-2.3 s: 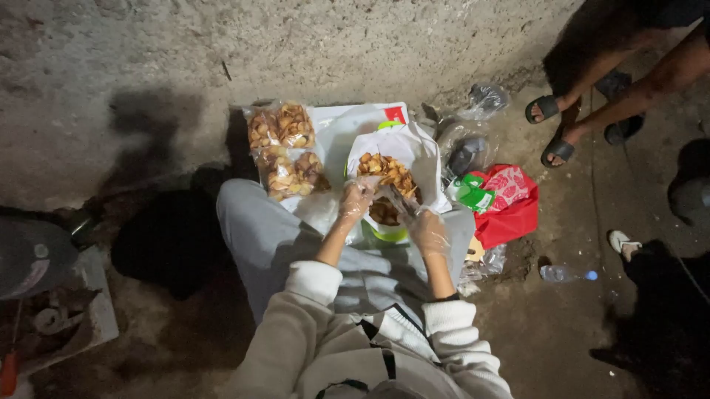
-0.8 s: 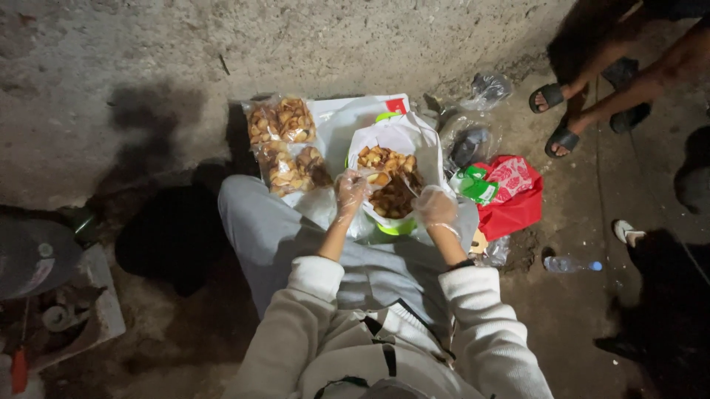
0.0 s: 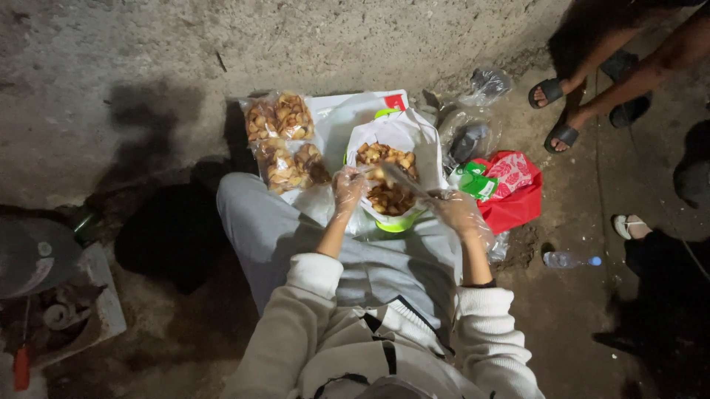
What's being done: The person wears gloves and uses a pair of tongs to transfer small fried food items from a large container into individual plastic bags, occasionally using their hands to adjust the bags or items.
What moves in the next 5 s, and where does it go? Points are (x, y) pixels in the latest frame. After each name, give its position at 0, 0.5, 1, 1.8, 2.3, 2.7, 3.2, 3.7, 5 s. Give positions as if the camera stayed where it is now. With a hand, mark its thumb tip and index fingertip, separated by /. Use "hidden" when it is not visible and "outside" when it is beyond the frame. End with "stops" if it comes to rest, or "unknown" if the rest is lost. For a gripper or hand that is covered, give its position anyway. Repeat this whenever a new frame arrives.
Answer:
metal tongs: (408, 184) (397, 183) (413, 187) (391, 202) (392, 198) (390, 191) (391, 192) (399, 195) (406, 203)
small clear plastic bag: (373, 177) (373, 180) (374, 178) (377, 193) (377, 186) (370, 177) (370, 165) (371, 171) (385, 175)
left hand: (362, 174)/(362, 173) (366, 178)/(367, 177) (363, 174)/(363, 172) (379, 182)/(375, 181) (374, 185)/(366, 168) (366, 162)/(359, 166) (368, 162)/(366, 160) (366, 166)/(365, 167) (378, 171)/(381, 170)
right hand: (423, 204)/(422, 197) (413, 195)/(411, 195) (436, 204)/(427, 201) (396, 213)/(399, 216) (393, 215)/(394, 214) (393, 212)/(396, 209) (402, 217)/(403, 213) (406, 217)/(415, 210) (406, 216)/(414, 215)

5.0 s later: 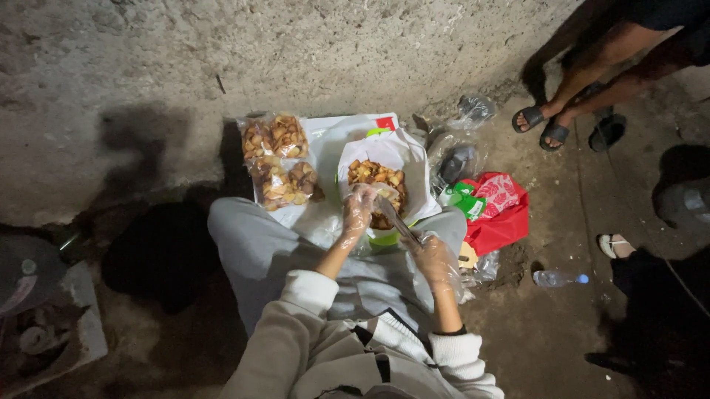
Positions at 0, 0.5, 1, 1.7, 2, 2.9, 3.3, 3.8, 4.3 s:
metal tongs: (398, 224) (399, 222) (394, 218) (389, 214) (391, 211) (387, 224) (390, 230) (422, 215) (394, 201)
small clear plastic bag: (377, 197) (378, 201) (372, 199) (351, 204) (352, 193) (368, 205) (367, 209) (353, 208) (362, 199)
left hand: (371, 193)/(374, 192) (379, 196)/(378, 194) (365, 198)/(364, 197) (351, 196)/(346, 190) (354, 194)/(343, 187) (367, 202)/(367, 196) (366, 209)/(365, 203) (347, 203)/(343, 208) (353, 193)/(350, 193)
right hand: (398, 237)/(406, 236) (403, 234)/(408, 236) (404, 229)/(412, 232) (401, 236)/(407, 227) (396, 233)/(402, 230) (394, 240)/(399, 240) (397, 246)/(400, 243) (421, 229)/(434, 229) (403, 217)/(408, 212)

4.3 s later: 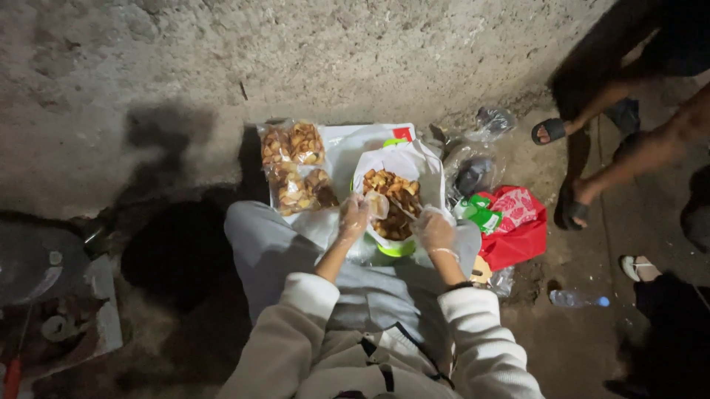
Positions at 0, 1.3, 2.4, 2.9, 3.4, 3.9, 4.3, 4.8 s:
metal tongs: (407, 211) (413, 213) (408, 226) (400, 222) (396, 220) (421, 217) (409, 212) hidden
small clear plastic bag: (375, 206) (373, 207) (367, 206) (368, 204) (369, 205) (368, 203) (381, 204) (388, 212)
left hand: (367, 201)/(364, 200) (365, 204)/(361, 200) (364, 204)/(362, 202) (369, 203)/(363, 200) (382, 206)/(374, 201) (374, 196)/(365, 195) (385, 190)/(375, 187) (404, 209)/(394, 195)
right hand: (416, 227)/(421, 222) (421, 225)/(424, 226) (427, 247)/(420, 238) (423, 240)/(434, 243) (413, 232)/(423, 237) (422, 236)/(434, 235) (403, 211)/(411, 216) (397, 216)/(397, 208)

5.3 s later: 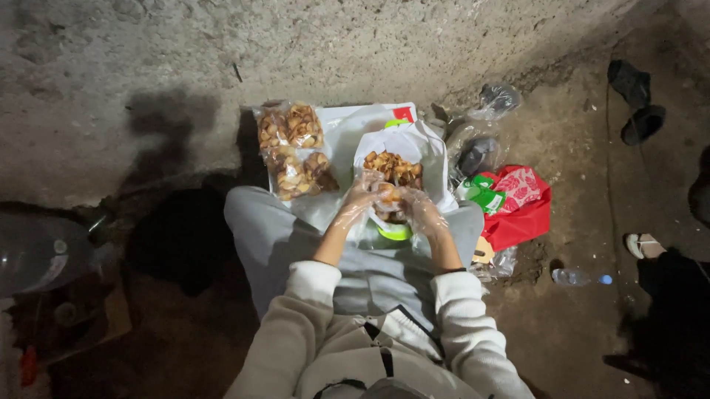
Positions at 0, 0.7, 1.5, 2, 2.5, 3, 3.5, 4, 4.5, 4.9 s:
small clear plastic bag: (387, 197) (394, 198) (393, 193) (396, 196) (394, 193) (395, 197) (388, 193) (393, 194) (396, 194) (374, 180)
left hand: (392, 189)/(380, 174) (390, 188)/(388, 178) (378, 176)/(375, 172) (378, 185)/(384, 181) (385, 188)/(383, 177) (395, 185)/(398, 191) (381, 176)/(394, 179) (385, 180)/(389, 180) (370, 184)/(378, 178) (361, 174)/(372, 172)
right hand: (400, 189)/(395, 187) (397, 194)/(405, 194) (410, 199)/(415, 182) (406, 199)/(407, 185) (408, 201)/(414, 183) (413, 194)/(418, 184) (415, 195)/(418, 186) (405, 191)/(402, 185) (408, 194)/(416, 196) (421, 185)/(424, 182)

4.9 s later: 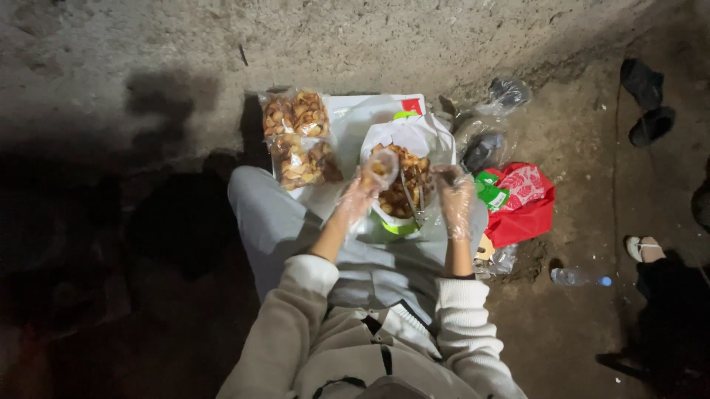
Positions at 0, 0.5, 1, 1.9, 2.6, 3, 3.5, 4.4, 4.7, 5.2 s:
metal tongs: (413, 197) (410, 181) (400, 191) (401, 189) (395, 191) (430, 183) (434, 188) (444, 188) (411, 196) (403, 195)
left hand: (366, 163)/(377, 162) (348, 169)/(358, 164) (350, 172)/(358, 168) (352, 169)/(360, 166) (356, 165)/(364, 168) (374, 185)/(368, 164) (381, 179)/(382, 170) (359, 167)/(374, 163) (360, 171)/(373, 170) (362, 171)/(374, 172)
right hand: (427, 176)/(430, 173) (410, 197)/(421, 197) (407, 199)/(412, 195) (416, 201)/(419, 198) (396, 201)/(408, 197) (443, 210)/(437, 195) (437, 208)/(438, 191) (438, 212)/(450, 195) (412, 218)/(424, 206) (405, 204)/(414, 205)

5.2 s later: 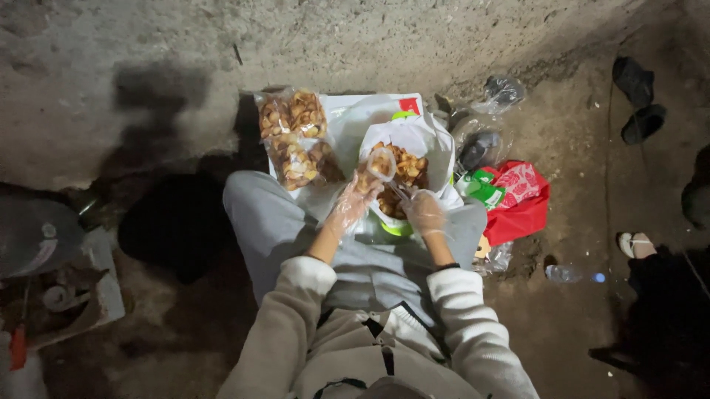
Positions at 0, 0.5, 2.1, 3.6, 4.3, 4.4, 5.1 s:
metal tongs: (401, 194) (429, 174) (416, 199) (408, 190) (407, 193) (402, 194) (402, 191)
small clear plastic bag: (378, 168) (379, 169) (387, 189) (370, 176) (357, 176) stops
left hand: (358, 170)/(371, 171) (365, 172)/(373, 166) (373, 183)/(382, 179) (353, 175)/(357, 163) (370, 192)/(356, 182) (363, 186)/(356, 183) (342, 180)/(348, 176)
right hand: (402, 203)/(410, 203) (433, 201)/(437, 184) (409, 219)/(415, 214) (409, 209)/(424, 196) (422, 219)/(425, 211) (418, 221)/(418, 212) (405, 207)/(411, 202)

